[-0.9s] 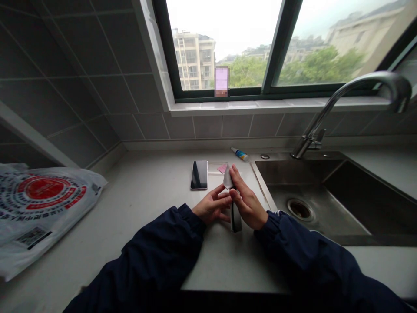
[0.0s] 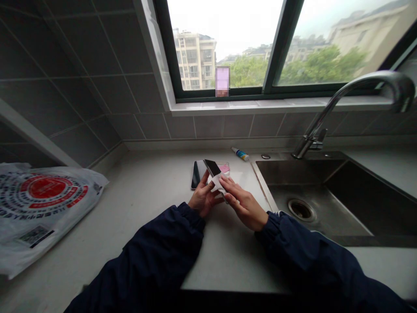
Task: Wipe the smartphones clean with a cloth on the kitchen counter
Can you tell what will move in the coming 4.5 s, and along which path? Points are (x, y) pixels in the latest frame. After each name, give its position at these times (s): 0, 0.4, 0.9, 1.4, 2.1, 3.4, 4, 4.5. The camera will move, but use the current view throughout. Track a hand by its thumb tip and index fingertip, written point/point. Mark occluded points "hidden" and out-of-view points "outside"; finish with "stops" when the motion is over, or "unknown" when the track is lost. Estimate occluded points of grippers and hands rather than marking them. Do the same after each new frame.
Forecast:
white smartphone: (216, 177) (222, 184) (232, 200) (226, 191) (214, 177) (209, 175) (214, 177) (212, 177)
small gray cleaning cloth: (219, 183) (221, 182) (225, 176) (221, 179) (219, 185) stops
left hand: (218, 181)/(213, 168) (220, 184)/(218, 171) (226, 193)/(228, 176) (223, 188)/(224, 175) (215, 178)/(209, 167) (208, 174)/(206, 165) (210, 176)/(212, 168) (207, 174)/(214, 169)
right hand: (225, 197)/(218, 179) (224, 197)/(219, 178) (229, 191)/(226, 170) (226, 195)/(222, 174) (223, 199)/(217, 182) stops

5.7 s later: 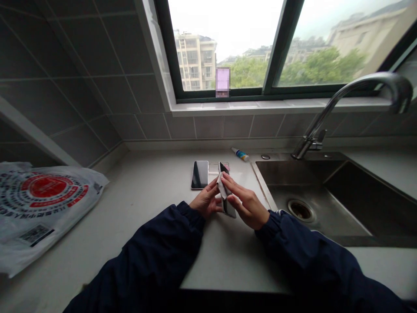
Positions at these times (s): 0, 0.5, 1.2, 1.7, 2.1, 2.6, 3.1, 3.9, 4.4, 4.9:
white smartphone: (226, 190) (232, 203) (228, 200) (227, 200) (225, 192) (218, 179) (220, 175) (213, 184) (209, 184) (216, 192)
small gray cleaning cloth: (222, 185) (230, 175) (232, 175) (233, 174) (227, 179) (226, 192) (228, 190) (231, 189) (228, 195) (250, 171)
left hand: (220, 185)/(225, 177) (229, 195)/(234, 184) (225, 191)/(235, 184) (224, 191)/(234, 182) (223, 187)/(226, 175) (219, 181)/(213, 168) (216, 180)/(200, 167) (197, 172)/(216, 169) (192, 172)/(216, 173) (205, 176)/(229, 184)
right hand: (229, 198)/(221, 178) (234, 188)/(232, 167) (239, 179)/(232, 168) (240, 178)/(233, 167) (232, 185)/(227, 172) (221, 202)/(218, 183) unknown

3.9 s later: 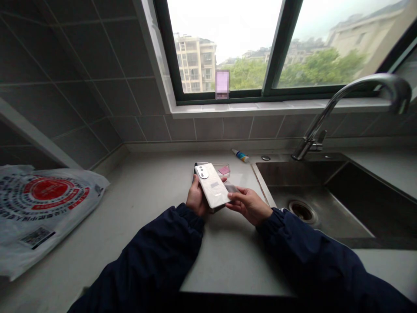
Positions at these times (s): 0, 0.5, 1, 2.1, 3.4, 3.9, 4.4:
white smartphone: (213, 186) (209, 186) (217, 193) hidden (219, 206) stops
small gray cleaning cloth: (231, 190) (228, 197) (250, 173) (222, 185) (221, 191) stops
left hand: (197, 174)/(216, 171) (192, 174)/(216, 175) (205, 178)/(229, 185) unknown
right hand: (226, 196)/(225, 190) (234, 183)/(229, 184) (250, 172)/(245, 170) (222, 204)/(219, 179) (220, 216)/(209, 197) (222, 203)/(215, 185) (222, 202)/(218, 182)

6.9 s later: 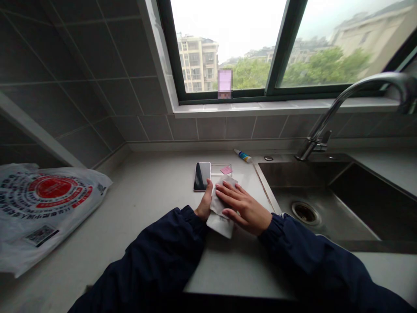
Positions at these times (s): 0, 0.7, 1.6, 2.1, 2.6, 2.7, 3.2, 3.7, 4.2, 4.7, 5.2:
white smartphone: (223, 210) (225, 214) (223, 209) (220, 201) (216, 197) (216, 197) (214, 193) (216, 195) (222, 204) (224, 210) (221, 207)
small gray cleaning cloth: (222, 197) (225, 199) (223, 195) (224, 192) (224, 200) (224, 203) (217, 204) (225, 196) (225, 189) (224, 189) (221, 196)
left hand: (210, 180)/(236, 183) (212, 182)/(241, 189) (210, 180)/(241, 190) (206, 178)/(232, 180) (204, 175)/(229, 179) (203, 175)/(229, 179) (196, 176)/(224, 181) (200, 174)/(228, 178) (209, 178)/(235, 183) (214, 181)/(239, 185) (209, 178)/(234, 181)
right hand: (223, 212)/(214, 192) (226, 204)/(216, 193) (228, 198)/(220, 185) (228, 198)/(221, 185) (227, 206)/(216, 201) (227, 209)/(216, 204) (225, 223)/(212, 217) (229, 203)/(218, 195) (228, 195)/(224, 179) (225, 203)/(224, 178) (221, 218)/(211, 195)

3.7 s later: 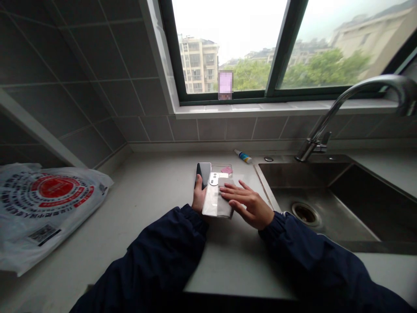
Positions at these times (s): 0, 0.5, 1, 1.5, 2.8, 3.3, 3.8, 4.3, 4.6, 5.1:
white smartphone: (216, 195) (222, 204) (225, 210) (222, 207) (220, 199) (224, 207) (224, 208) (224, 210) stops
left hand: (201, 175)/(228, 178) (210, 178)/(236, 183) (215, 181)/(240, 185) (210, 178)/(235, 182) (206, 176)/(232, 181) (214, 179)/(236, 181) (213, 178)/(236, 183) (215, 180)/(236, 180) (218, 179)/(238, 181) (219, 180)/(240, 185)
right hand: (230, 203)/(219, 195) (229, 196)/(225, 179) (226, 203)/(224, 178) (222, 218)/(212, 195) (226, 204)/(218, 192) (224, 205)/(221, 184) (223, 209)/(215, 190) (227, 200)/(222, 185) (228, 198)/(224, 182) (230, 195)/(226, 183)

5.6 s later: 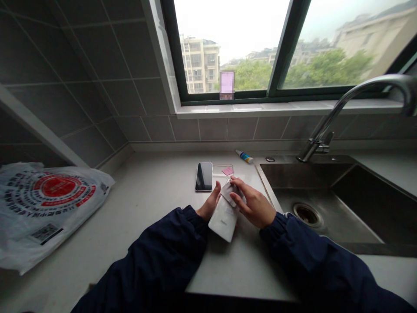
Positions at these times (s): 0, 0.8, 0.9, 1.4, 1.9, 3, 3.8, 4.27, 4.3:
white smartphone: (226, 213) (226, 211) (226, 210) (224, 208) (225, 210) (219, 196) (212, 185) (216, 178) (217, 177)
small gray cleaning cloth: (230, 193) (229, 193) (230, 193) (227, 200) (226, 194) (220, 206) (223, 191) (230, 199) (230, 199)
left hand: (221, 179)/(241, 184) (220, 180)/(240, 186) (219, 179)/(239, 185) (215, 178)/(237, 182) (218, 178)/(239, 184) (203, 176)/(234, 185) (205, 177)/(220, 171) (215, 176)/(207, 165) (216, 176)/(207, 165)
right hand: (232, 194)/(229, 182) (230, 197)/(228, 184) (229, 199)/(227, 187) (226, 209)/(219, 193) (228, 202)/(222, 184) (222, 230)/(210, 207) (229, 207)/(218, 201) (235, 199)/(227, 188) (234, 199)/(227, 189)

